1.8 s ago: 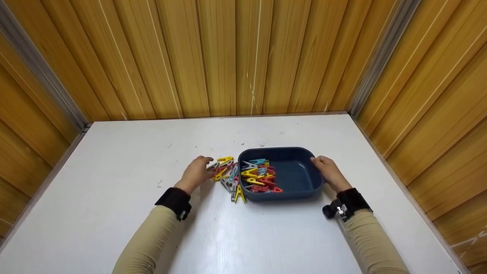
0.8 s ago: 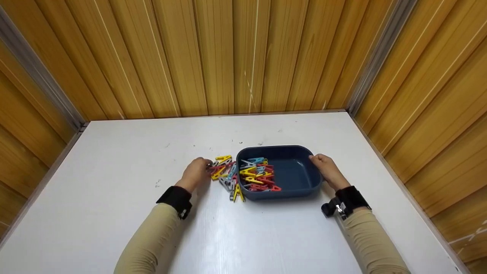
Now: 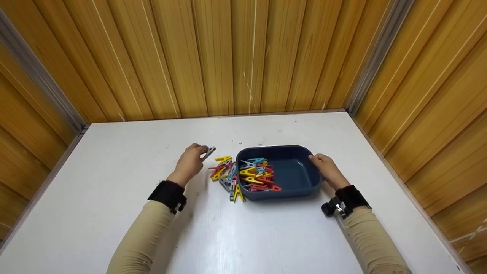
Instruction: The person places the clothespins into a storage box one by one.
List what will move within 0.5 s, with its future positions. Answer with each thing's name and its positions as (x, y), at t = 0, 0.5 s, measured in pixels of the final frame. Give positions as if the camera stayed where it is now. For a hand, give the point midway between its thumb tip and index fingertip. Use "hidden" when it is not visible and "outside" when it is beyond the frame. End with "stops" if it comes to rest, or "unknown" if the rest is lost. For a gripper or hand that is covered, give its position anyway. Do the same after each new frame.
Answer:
gray clothespin: (208, 152) (251, 164)
left hand: (209, 158) (251, 169)

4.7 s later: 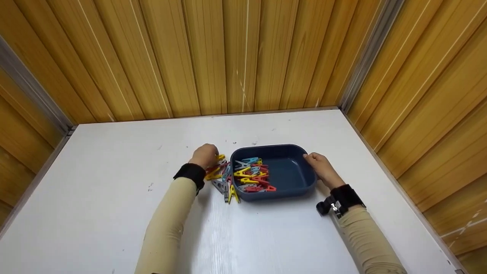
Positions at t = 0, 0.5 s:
yellow clothespin: (221, 158) (225, 144)
left hand: (220, 161) (227, 148)

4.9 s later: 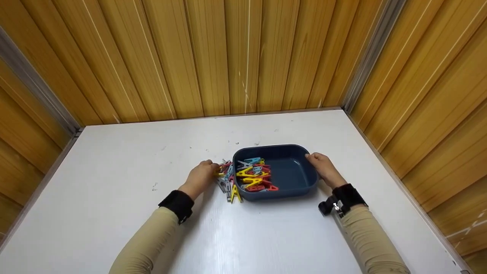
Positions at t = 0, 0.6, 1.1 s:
yellow clothespin: (220, 174) (224, 157) (248, 168)
left hand: (219, 174) (227, 162) (252, 173)

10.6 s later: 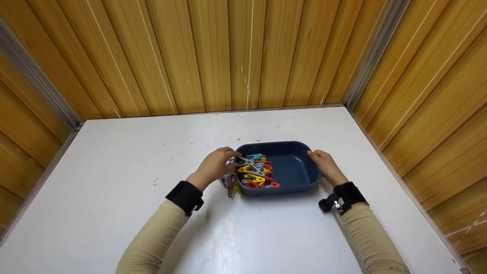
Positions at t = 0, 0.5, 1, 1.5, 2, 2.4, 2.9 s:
gray clothespin: hidden (224, 181) (224, 179) (222, 177) (218, 170) (227, 154) (249, 161)
left hand: (243, 163) (227, 177) (227, 182) (223, 178) (221, 173) (232, 160) (252, 167)

